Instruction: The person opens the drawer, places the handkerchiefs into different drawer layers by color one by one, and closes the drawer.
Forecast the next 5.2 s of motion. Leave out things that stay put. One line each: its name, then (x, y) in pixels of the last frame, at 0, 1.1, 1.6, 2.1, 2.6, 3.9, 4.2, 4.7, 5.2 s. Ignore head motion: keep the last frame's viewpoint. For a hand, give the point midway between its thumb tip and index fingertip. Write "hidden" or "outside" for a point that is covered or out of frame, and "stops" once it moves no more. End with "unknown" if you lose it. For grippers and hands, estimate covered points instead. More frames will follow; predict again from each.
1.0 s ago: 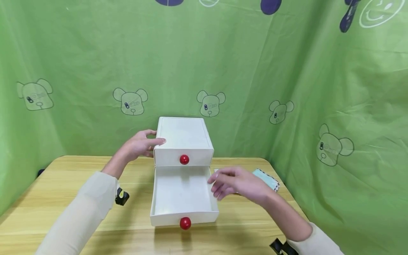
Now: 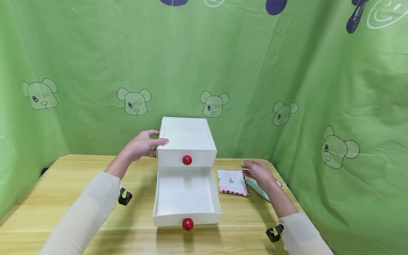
right hand: (253, 161) (251, 181) (249, 182) (248, 183) (249, 183) (251, 185) (251, 183) (249, 177) (251, 171)

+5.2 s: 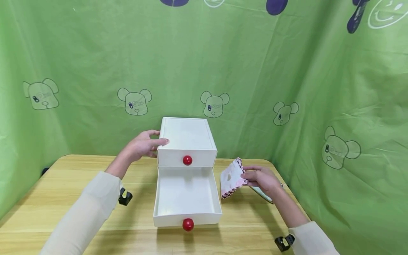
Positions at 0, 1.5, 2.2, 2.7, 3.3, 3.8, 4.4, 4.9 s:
pink and white folded handkerchief: (232, 178) (216, 177) (196, 184) (187, 187) (184, 191) (185, 189) (184, 192) (186, 193)
right hand: (251, 171) (235, 166) (216, 175) (208, 179) (208, 182) (210, 179) (211, 182) (213, 180)

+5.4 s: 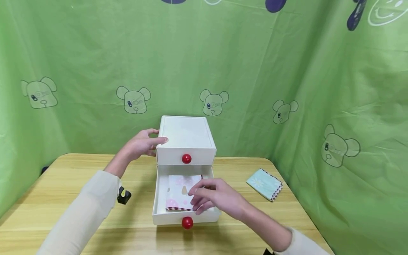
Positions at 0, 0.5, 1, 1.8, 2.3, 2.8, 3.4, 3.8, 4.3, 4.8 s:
white drawer with red knob: (187, 215) (187, 215) (187, 215) (186, 204) (186, 191) (185, 182) (185, 175) stops
right hand: (201, 193) (198, 230) (196, 227) (194, 211) (194, 195) (194, 185) (194, 176) (194, 174) (193, 174) (205, 178)

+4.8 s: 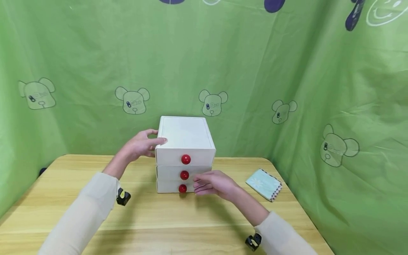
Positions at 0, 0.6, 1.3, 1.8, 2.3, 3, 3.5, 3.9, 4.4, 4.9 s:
white drawer with red knob: (182, 187) (182, 187) (182, 187) (182, 187) (182, 188) (182, 200) (183, 210) (182, 219) (182, 226) (183, 228)
right hand: (205, 178) (201, 186) (190, 188) (190, 188) (190, 188) (191, 201) (191, 213) (191, 223) (191, 231) (191, 233)

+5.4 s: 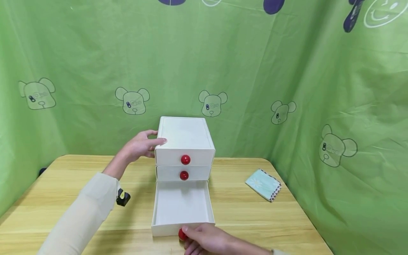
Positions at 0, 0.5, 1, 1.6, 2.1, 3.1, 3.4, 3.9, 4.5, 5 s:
right hand: (194, 236) (205, 208) (229, 169) (267, 149) (284, 168) (287, 185) (286, 185) (286, 186) (286, 187) (284, 184)

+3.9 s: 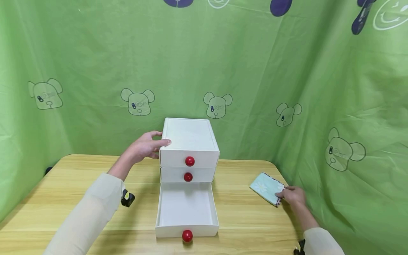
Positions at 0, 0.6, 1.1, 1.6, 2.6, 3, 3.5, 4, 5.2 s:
light blue folded handkerchief: (267, 188) (267, 189) (267, 190) (266, 188) (258, 180) (250, 177) (237, 180) (225, 186) (199, 200)
right hand: (291, 190) (291, 190) (289, 187) (290, 183) (278, 172) (269, 168) (256, 168) (244, 172) (215, 186)

